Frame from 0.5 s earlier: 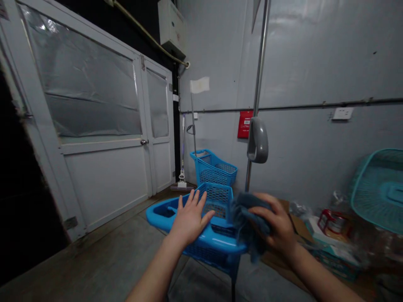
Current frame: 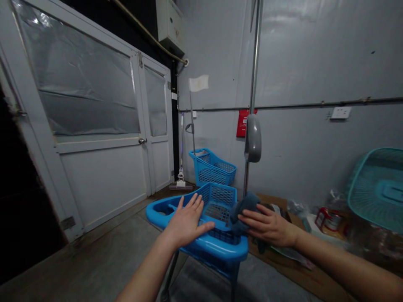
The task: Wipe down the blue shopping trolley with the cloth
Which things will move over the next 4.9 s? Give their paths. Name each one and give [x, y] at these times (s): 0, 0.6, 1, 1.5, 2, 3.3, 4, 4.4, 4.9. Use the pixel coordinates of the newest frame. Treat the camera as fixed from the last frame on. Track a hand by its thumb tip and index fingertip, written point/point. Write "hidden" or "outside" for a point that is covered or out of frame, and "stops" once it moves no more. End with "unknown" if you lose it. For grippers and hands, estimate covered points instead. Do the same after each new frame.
blue shopping trolley: [211, 231] [208, 224] [204, 221] [200, 219] [201, 231] [209, 234] [208, 236] [212, 234] [212, 233]
grey-blue cloth: [247, 214] [245, 220] [237, 198] [214, 226] [227, 182] [220, 223] [257, 231] [215, 228] [195, 228]
left hand: [216, 224]/[207, 202] [216, 222]/[209, 197] [210, 209]/[203, 189] [196, 202]/[189, 185] [177, 207]/[168, 187] [183, 210]/[170, 189] [172, 207]/[161, 188] stops
right hand: [254, 228]/[246, 229] [243, 218]/[238, 214] [243, 198]/[240, 191] [216, 225]/[216, 222] [227, 190]/[225, 178] [213, 226]/[212, 223] [254, 225]/[252, 224] [212, 231]/[211, 222] [198, 236]/[192, 221]

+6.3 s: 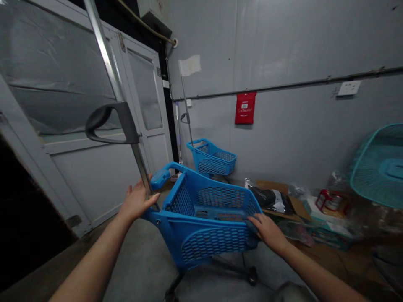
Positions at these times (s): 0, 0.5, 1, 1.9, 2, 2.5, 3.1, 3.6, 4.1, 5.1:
blue shopping trolley: [203, 222] [207, 210] [202, 221] [202, 225] [203, 224] [201, 220] [200, 217] [206, 224] stops
grey-blue cloth: [253, 230] [236, 239] [242, 246] [245, 239] [251, 231] [220, 208] [210, 259] [230, 221] [248, 193] [254, 189]
left hand: [157, 192]/[151, 175] [211, 210]/[204, 194] [189, 220]/[188, 203] [195, 235]/[199, 217] [197, 236]/[199, 218] [208, 250]/[208, 228] [179, 227]/[172, 214] [182, 239]/[176, 218] [173, 229]/[171, 212] [206, 228]/[199, 212]
right hand: [255, 229]/[243, 218] [245, 247]/[232, 230] [246, 254]/[236, 249] [260, 244]/[247, 233] [263, 243]/[250, 225] [225, 210]/[216, 202] [206, 272]/[203, 249] [237, 218]/[228, 209] [252, 193]/[250, 184] [253, 193]/[249, 186]

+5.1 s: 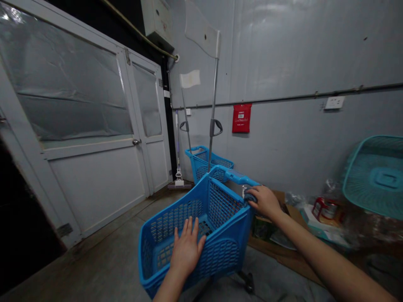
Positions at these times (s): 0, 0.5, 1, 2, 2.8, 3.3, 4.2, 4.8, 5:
blue shopping trolley: [201, 235] [199, 234] [201, 233] [201, 234] [200, 232] [199, 231] [198, 223] [196, 220] [196, 221]
grey-blue cloth: [251, 197] [246, 213] [237, 206] [243, 203] [252, 192] [248, 203] [226, 201] [231, 191] [228, 193]
left hand: [203, 237]/[197, 220] [197, 237]/[191, 220] [200, 237]/[193, 219] [201, 235]/[194, 219] [199, 235]/[192, 218] [188, 231]/[184, 214] [202, 221]/[196, 202] [214, 241]/[202, 202] [205, 234]/[194, 202]
right hand: [250, 201]/[246, 194] [264, 212]/[249, 198] [229, 212]/[231, 200] [239, 211]/[240, 198] [252, 190]/[248, 185] [251, 203]/[246, 199] [225, 206]/[222, 198] [231, 188]/[229, 187] [231, 190]/[230, 187]

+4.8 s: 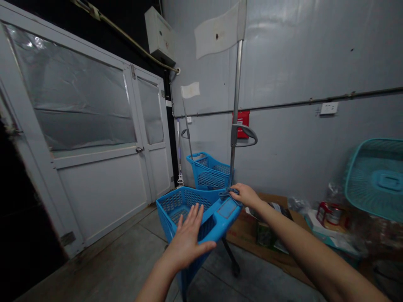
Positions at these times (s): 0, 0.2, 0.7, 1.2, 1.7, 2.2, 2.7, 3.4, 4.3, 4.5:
blue shopping trolley: [196, 222] [197, 223] [198, 226] [200, 224] [200, 225] [198, 226] [197, 226] [196, 223] [193, 226] [194, 231]
grey-blue cloth: [230, 195] [227, 196] [231, 203] [219, 211] [222, 207] [220, 199] [204, 216] [215, 210] [208, 231] [227, 193]
left hand: [214, 242]/[203, 205] [205, 236]/[195, 205] [190, 218]/[182, 201] [189, 217]/[182, 201] [190, 211]/[183, 196] [188, 211]/[181, 196] [188, 214]/[182, 198] [195, 216]/[186, 198] [173, 210]/[165, 195] [190, 213]/[182, 194]
right hand: [231, 192]/[229, 191] [231, 194]/[229, 191] [237, 206]/[234, 200] [219, 214]/[219, 205] [223, 209]/[220, 205] [219, 200]/[218, 195] [210, 234]/[203, 220] [220, 219]/[216, 208] [218, 235]/[211, 227] [231, 197]/[229, 189]

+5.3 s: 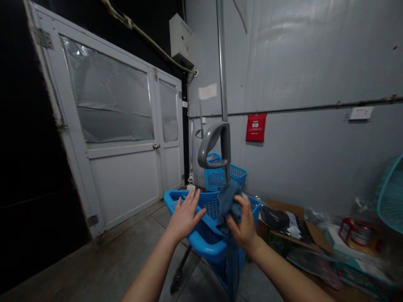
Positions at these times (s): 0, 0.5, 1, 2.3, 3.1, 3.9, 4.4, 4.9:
blue shopping trolley: [217, 231] [217, 234] [224, 239] [223, 240] [224, 236] [224, 231] [217, 229] [214, 233]
grey-blue cloth: [229, 206] [219, 215] [218, 211] [226, 234] [207, 225] [267, 241] [247, 262] [260, 237]
left hand: [205, 209]/[201, 190] [198, 204]/[194, 187] [208, 213]/[195, 189] [188, 211]/[178, 191] [191, 207]/[184, 188] [200, 213]/[192, 194] [208, 223]/[209, 206] [219, 231]/[214, 215]
right hand: [229, 211]/[233, 195] [216, 217]/[216, 204] [223, 224]/[213, 204] [227, 234]/[225, 231] [204, 229]/[205, 221] [265, 243]/[262, 235] [260, 275]/[245, 256] [266, 248]/[257, 242]

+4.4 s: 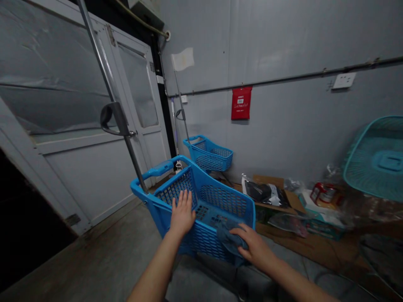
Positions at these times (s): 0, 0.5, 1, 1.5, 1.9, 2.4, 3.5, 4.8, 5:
blue shopping trolley: [201, 214] [198, 218] [196, 221] [198, 220] [197, 220] [198, 224] [199, 217] [200, 214] [202, 214]
grey-blue cloth: [231, 240] [243, 214] [210, 262] [214, 203] [224, 221] [213, 268] [227, 192] [218, 206] [204, 230]
left hand: [192, 210]/[191, 192] [203, 216]/[198, 200] [185, 218]/[180, 201] [189, 224]/[187, 205] [183, 223]/[182, 203] [171, 228]/[167, 210] [172, 230]/[171, 209] [167, 213]/[165, 199] [172, 210]/[166, 201]
right hand: [243, 249]/[229, 235] [248, 223]/[241, 219] [224, 279]/[212, 272] [221, 205]/[216, 197] [232, 229]/[222, 219] [234, 273]/[215, 258] [221, 189]/[221, 187] [214, 208]/[215, 204] [200, 237]/[200, 221]

